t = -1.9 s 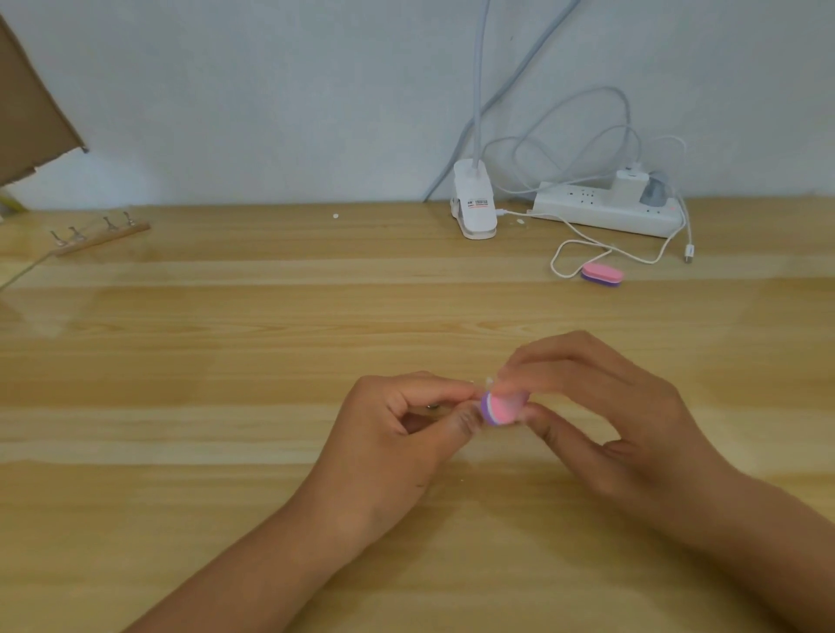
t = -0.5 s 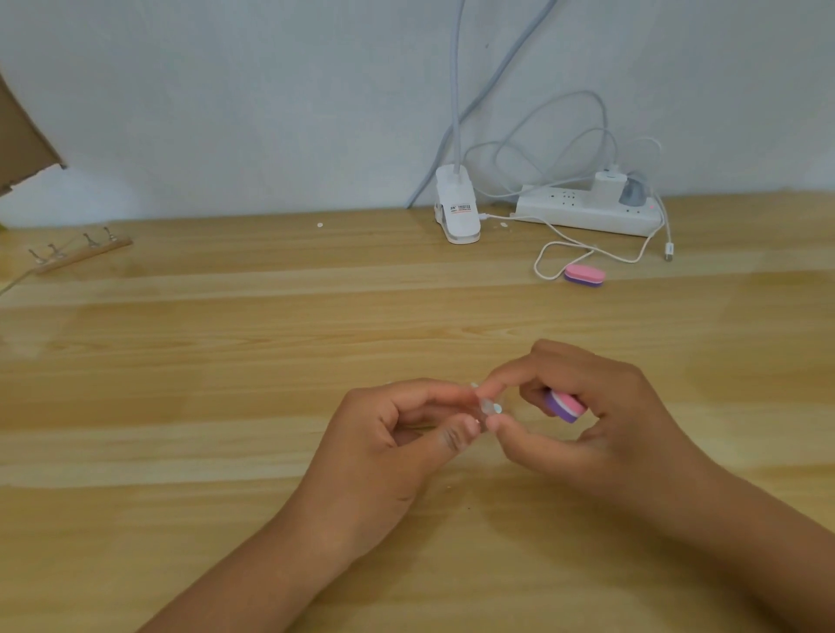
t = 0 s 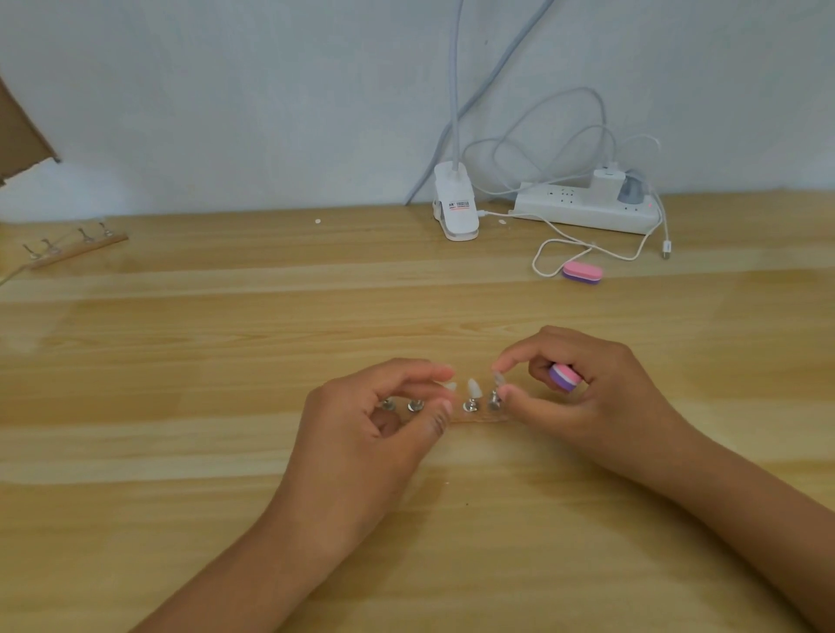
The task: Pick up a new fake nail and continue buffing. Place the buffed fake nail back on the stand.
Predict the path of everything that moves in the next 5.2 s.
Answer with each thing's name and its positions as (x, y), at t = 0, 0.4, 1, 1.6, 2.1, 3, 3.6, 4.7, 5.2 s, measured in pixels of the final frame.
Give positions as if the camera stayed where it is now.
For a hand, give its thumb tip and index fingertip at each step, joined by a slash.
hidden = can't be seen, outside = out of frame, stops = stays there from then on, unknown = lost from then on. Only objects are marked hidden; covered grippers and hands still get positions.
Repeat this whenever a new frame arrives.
pink and purple nail buffer: (564, 377) (563, 384) (569, 387) (560, 381) (580, 337) (598, 353) hidden hidden hidden
acrylic nail stand: (446, 415) (446, 415) (446, 415) (446, 415) (447, 414) (596, 372) outside outside outside
fake nail on metal holder: (497, 389) (498, 395) (496, 399) (496, 400) (500, 395) (647, 375) outside hidden hidden
left hand: (447, 405)/(459, 375) (431, 404)/(445, 374) (420, 420)/(418, 389) (415, 418)/(414, 388) (402, 430)/(400, 406) (543, 388)/(549, 362) outside outside outside
right hand: (500, 392)/(496, 377) (501, 401)/(496, 385) (502, 390)/(498, 390) (498, 394)/(506, 402) (537, 342)/(520, 326) (631, 407)/(624, 384) outside outside outside

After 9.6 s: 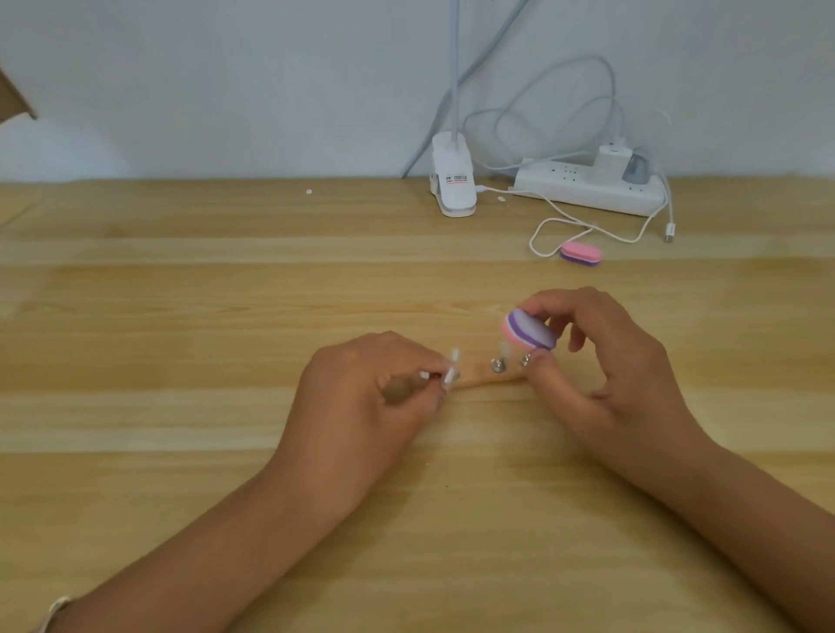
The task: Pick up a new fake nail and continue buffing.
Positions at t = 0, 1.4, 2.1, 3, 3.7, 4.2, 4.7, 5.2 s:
pink and purple nail buffer: (528, 330) (473, 395) (487, 386) (491, 382) (479, 383) (479, 383) (481, 385) (516, 343)
fake nail on metal holder: (446, 376) hidden hidden hidden hidden (458, 376) (459, 377) (466, 378)
left hand: (445, 383)/(457, 372) (469, 399)/(474, 390) (478, 406)/(480, 398) (488, 393)/(488, 387) (482, 386)/(480, 379) (462, 385)/(481, 370) (461, 387)/(481, 375) (461, 389)/(475, 375)
right hand: (536, 352)/(521, 318) (507, 382)/(475, 362) (523, 374)/(487, 355) (522, 367)/(493, 343) (474, 402)/(478, 366) (477, 413)/(489, 372) (481, 409)/(487, 378) (509, 368)/(527, 340)

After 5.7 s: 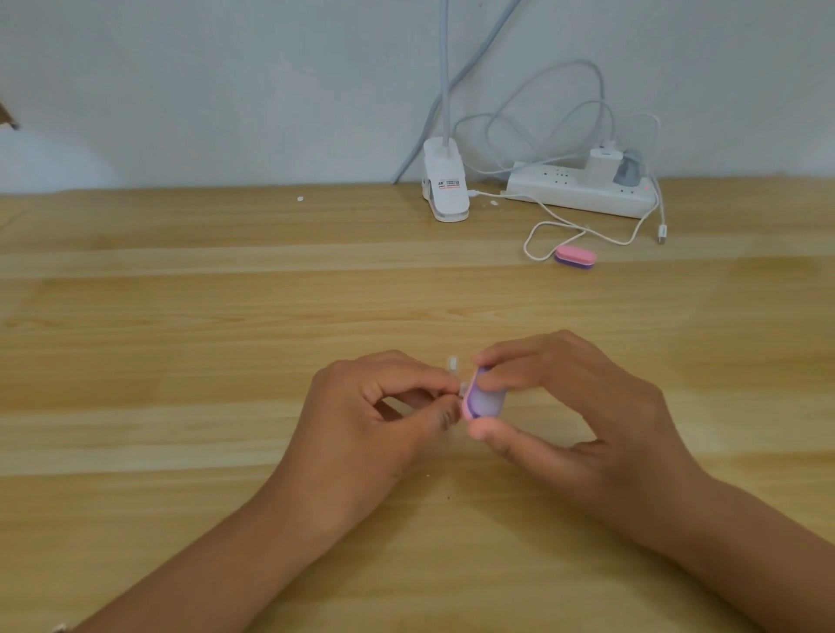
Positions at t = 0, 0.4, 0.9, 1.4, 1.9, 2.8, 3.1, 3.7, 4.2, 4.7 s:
pink and purple nail buffer: (483, 394) (484, 399) (491, 397) (518, 356) (495, 384) (491, 402) (524, 355) (480, 398) (509, 361) (495, 363)
left hand: (466, 406)/(474, 390) (476, 406)/(478, 392) (471, 406)/(477, 393) (457, 393)/(466, 374) (480, 402)/(490, 389) (478, 418)/(499, 406) (462, 388)/(479, 405) (466, 398)/(494, 409) (458, 397)/(478, 424) (455, 398)/(476, 414)
right hand: (481, 413)/(487, 383) (477, 416)/(494, 393) (484, 414)/(503, 392) (518, 377)/(521, 342) (495, 406)/(493, 364) (492, 415)/(493, 382) (522, 362)/(523, 333) (496, 399)/(477, 366) (514, 370)/(504, 337) (510, 373)/(495, 349)

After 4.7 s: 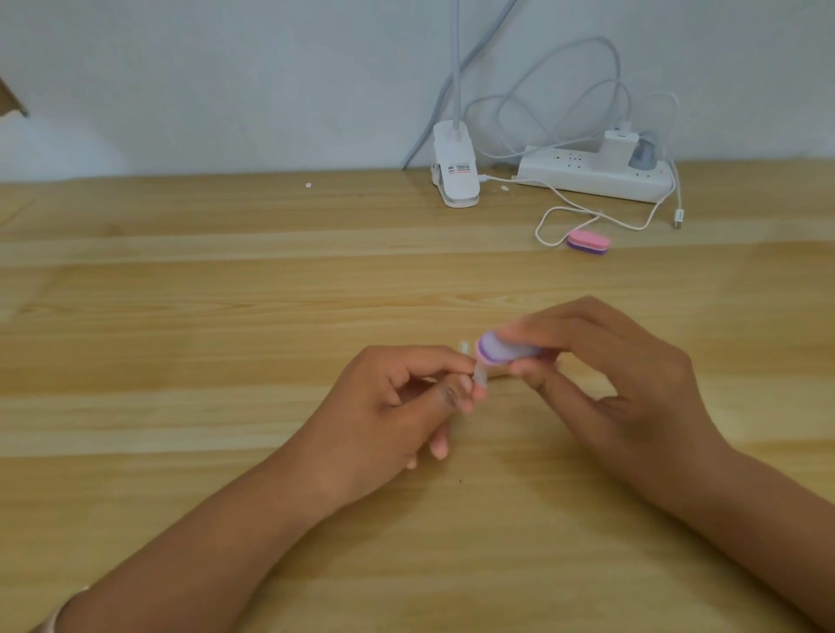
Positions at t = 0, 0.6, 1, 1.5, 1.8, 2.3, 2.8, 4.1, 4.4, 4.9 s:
pink and purple nail buffer: (508, 347) (503, 352) (516, 343) (497, 382) (504, 372) (489, 399) (511, 379) (510, 423) (508, 417) (518, 347)
fake nail on metal holder: (479, 375) (482, 381) (478, 374) (477, 377) (477, 378) (479, 381) (480, 384) (480, 389) (480, 394) (476, 366)
left hand: (466, 382)/(489, 398) (469, 383)/(491, 412) (465, 377)/(488, 405) (477, 376)/(496, 417) (475, 383)/(488, 425) (480, 395)/(490, 440) (483, 385)/(485, 433) (484, 404)/(467, 440) (486, 407)/(470, 440) (469, 369)/(477, 410)
right hand: (523, 358)/(508, 333) (526, 359)/(512, 339) (533, 351)/(524, 327) (527, 363)/(497, 345) (528, 360)/(503, 340) (515, 379)/(477, 372) (538, 357)/(498, 339) (527, 398)/(503, 367) (528, 392)/(500, 362) (545, 345)/(519, 321)

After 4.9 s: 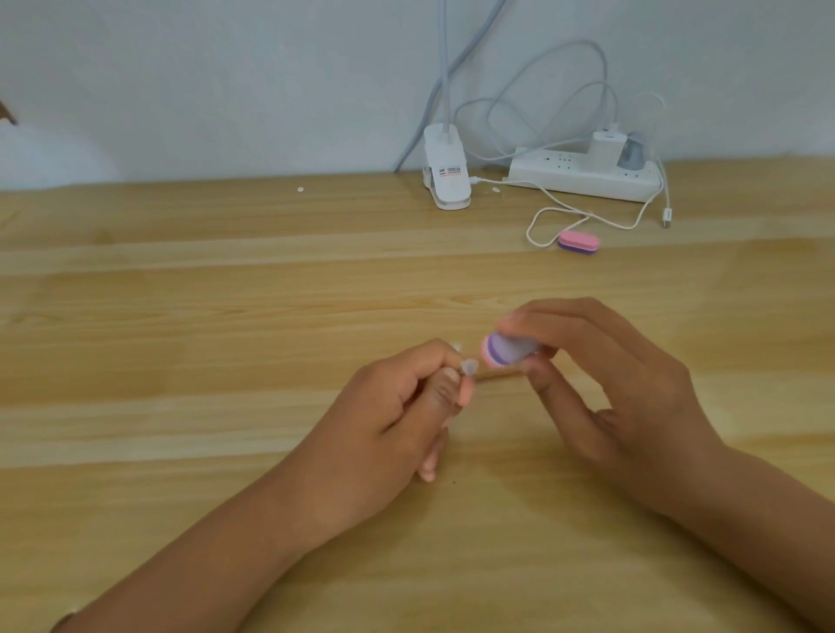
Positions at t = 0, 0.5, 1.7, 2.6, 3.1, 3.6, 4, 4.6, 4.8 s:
pink and purple nail buffer: (509, 348) (493, 367) (502, 369) (478, 403) (479, 395) (505, 357) (514, 350) (496, 375) (484, 391)
fake nail on metal holder: (467, 368) (473, 385) (474, 378) (465, 370) stops
left hand: (460, 371)/(468, 411) (469, 390)/(488, 411) (473, 380)/(498, 372) (466, 378)/(492, 386) (467, 377)/(490, 393) (460, 381)/(477, 415) (461, 382)/(478, 415) (477, 377)/(486, 388) (480, 376)/(491, 379)
right hand: (535, 346)/(509, 322) (523, 361)/(493, 333) (529, 352)/(489, 342) (520, 382)/(483, 366) (517, 378)/(486, 361) (537, 348)/(501, 334) (537, 342)/(499, 330) (524, 356)/(487, 338) (523, 370)/(481, 354)

